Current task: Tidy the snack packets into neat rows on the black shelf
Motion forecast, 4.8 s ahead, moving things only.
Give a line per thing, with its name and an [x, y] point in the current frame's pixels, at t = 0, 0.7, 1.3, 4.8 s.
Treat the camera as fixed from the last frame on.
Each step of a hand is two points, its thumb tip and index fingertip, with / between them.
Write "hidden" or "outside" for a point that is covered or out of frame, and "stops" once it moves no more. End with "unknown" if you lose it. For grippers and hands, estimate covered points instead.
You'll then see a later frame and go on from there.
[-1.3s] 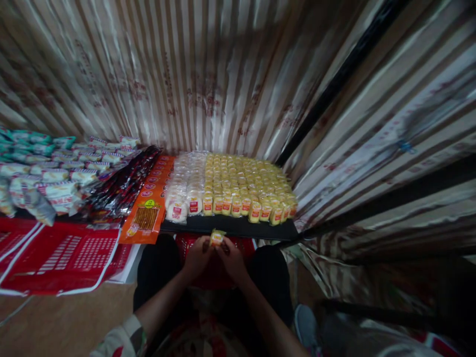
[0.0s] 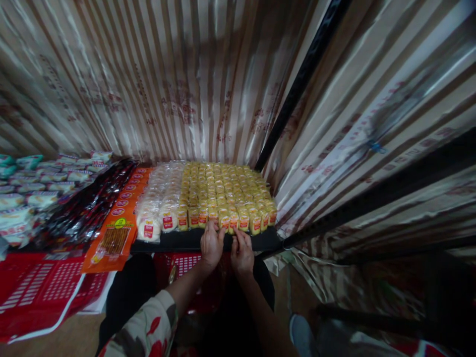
left hand: [220, 229]/[218, 225] [221, 227]/[222, 229] [222, 222]/[221, 222] [190, 271]/[193, 274]
right hand: [236, 239]/[234, 227] [235, 238]/[236, 223] [235, 238]/[236, 222] [196, 277]/[195, 276]

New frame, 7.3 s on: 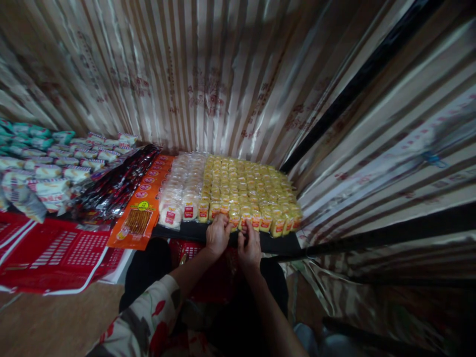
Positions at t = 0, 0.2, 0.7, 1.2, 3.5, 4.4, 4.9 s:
small yellow snack packet with red label: hidden hidden hidden hidden hidden [208, 252] [217, 223]
left hand: [229, 224]/[228, 224] [229, 224]/[229, 225] [231, 224]/[230, 227] [231, 225]/[232, 228] [204, 267]/[206, 264] [207, 259]/[207, 260] [213, 230]/[212, 224]
right hand: [243, 233]/[247, 220] [241, 232]/[246, 220] [240, 230]/[247, 219] [242, 231]/[247, 219] [211, 263]/[208, 265] [210, 250]/[207, 244] [232, 232]/[229, 222]

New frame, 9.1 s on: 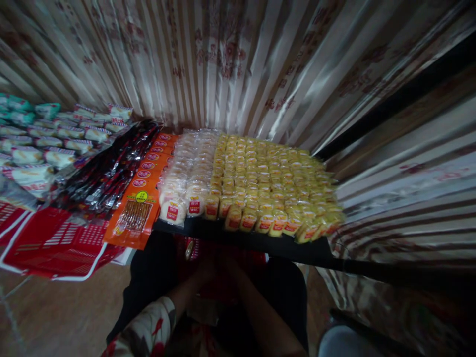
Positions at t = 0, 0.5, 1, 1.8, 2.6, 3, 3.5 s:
small yellow snack packet with red label: hidden hidden [213, 253] [219, 227] [221, 218] stops
right hand: [212, 245]/[212, 242] [216, 258]/[212, 254] [221, 264]/[217, 261] [222, 230]/[217, 221] [238, 230]/[231, 219] [240, 234]/[232, 218] [249, 239]/[244, 222]

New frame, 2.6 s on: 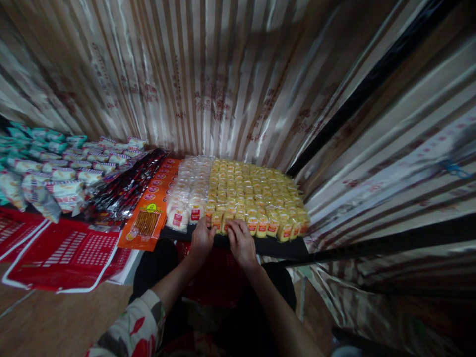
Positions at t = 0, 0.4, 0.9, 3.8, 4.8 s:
right hand: [231, 229]/[225, 221] [233, 234]/[226, 221] [240, 238]/[235, 224] [204, 258]/[201, 256] [217, 254]/[218, 247]

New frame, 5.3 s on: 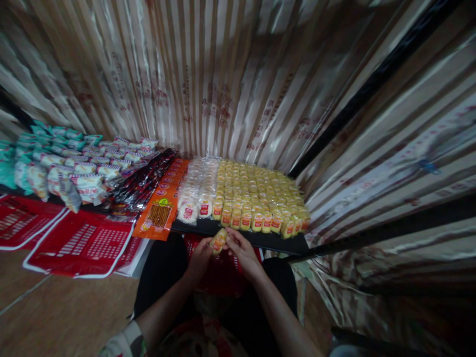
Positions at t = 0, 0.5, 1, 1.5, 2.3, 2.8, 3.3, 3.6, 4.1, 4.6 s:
small yellow snack packet with red label: [219, 241] [217, 229] [217, 216] [218, 215] stops
left hand: [213, 244]/[217, 241] [215, 235]/[214, 228] [215, 220]/[213, 215] [216, 217]/[215, 216] [219, 217]/[217, 219] [219, 219]/[217, 214] [220, 219]/[217, 214] [220, 218]/[219, 212] stops
right hand: [226, 237]/[224, 229] [228, 228]/[227, 219] [233, 231]/[229, 223] [232, 227]/[228, 219] [241, 222]/[259, 214] [242, 222]/[260, 214] [240, 220]/[251, 207] [238, 216]/[249, 205] [232, 215]/[249, 204] [232, 215]/[249, 203]

